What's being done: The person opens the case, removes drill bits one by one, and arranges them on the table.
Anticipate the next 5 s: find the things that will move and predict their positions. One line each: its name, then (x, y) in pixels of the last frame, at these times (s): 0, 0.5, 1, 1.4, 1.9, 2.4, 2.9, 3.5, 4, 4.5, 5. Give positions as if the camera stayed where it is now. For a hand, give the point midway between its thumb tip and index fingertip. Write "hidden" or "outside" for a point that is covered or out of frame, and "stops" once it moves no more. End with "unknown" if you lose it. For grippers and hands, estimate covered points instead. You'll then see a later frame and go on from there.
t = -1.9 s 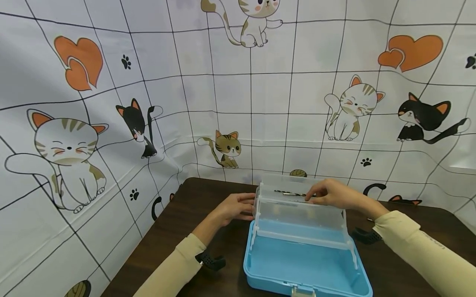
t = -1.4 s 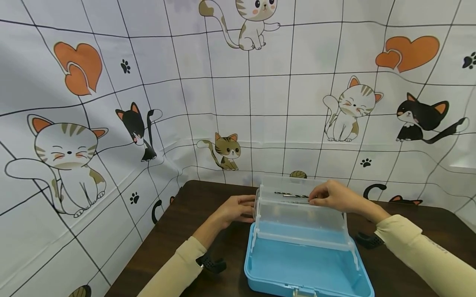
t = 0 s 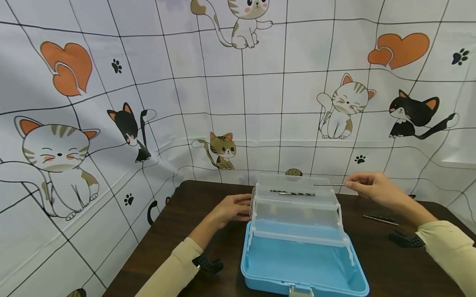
thin silver drill bit: (330, 185) (356, 193) (374, 206) (378, 218) (381, 221) stops
right hand: (342, 184) (368, 194) (385, 208) (389, 219) (391, 222) (389, 224) (388, 220) (357, 196) (322, 188) (310, 194) (309, 198)

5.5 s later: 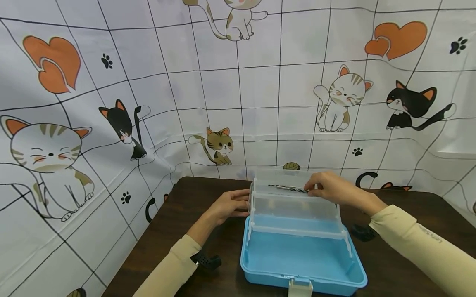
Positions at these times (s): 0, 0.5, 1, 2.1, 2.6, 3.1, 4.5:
long black and silver drill bit: (293, 189) (294, 189) (303, 188) (377, 192) (378, 211) stops
right hand: (303, 193) (305, 191) (314, 189) (390, 198) (391, 215) (388, 217) (336, 182)

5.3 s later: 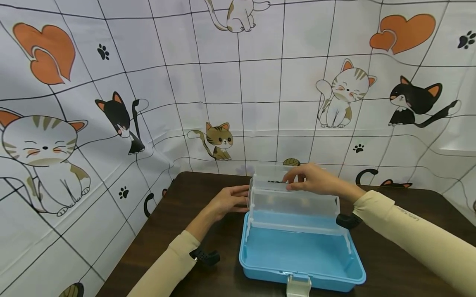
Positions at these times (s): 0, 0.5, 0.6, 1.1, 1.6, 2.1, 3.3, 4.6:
small thin drill bit: (281, 183) (282, 190) (282, 190) (283, 188) (303, 179) (343, 182) (376, 211) (377, 212)
right hand: (282, 185) (282, 191) (282, 191) (287, 187) (312, 180) (351, 185) (385, 212) (363, 199)

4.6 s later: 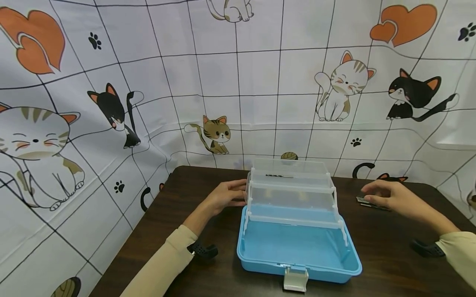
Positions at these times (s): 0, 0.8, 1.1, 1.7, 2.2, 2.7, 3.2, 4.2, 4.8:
short black twist drill bit: (277, 176) (277, 176) (277, 176) (277, 176) (278, 183) (279, 183) (290, 178) (370, 200) (375, 210)
right hand: (360, 194) (298, 176) (288, 179) (289, 179) (285, 183) (285, 184) (299, 177) (380, 201) (382, 212)

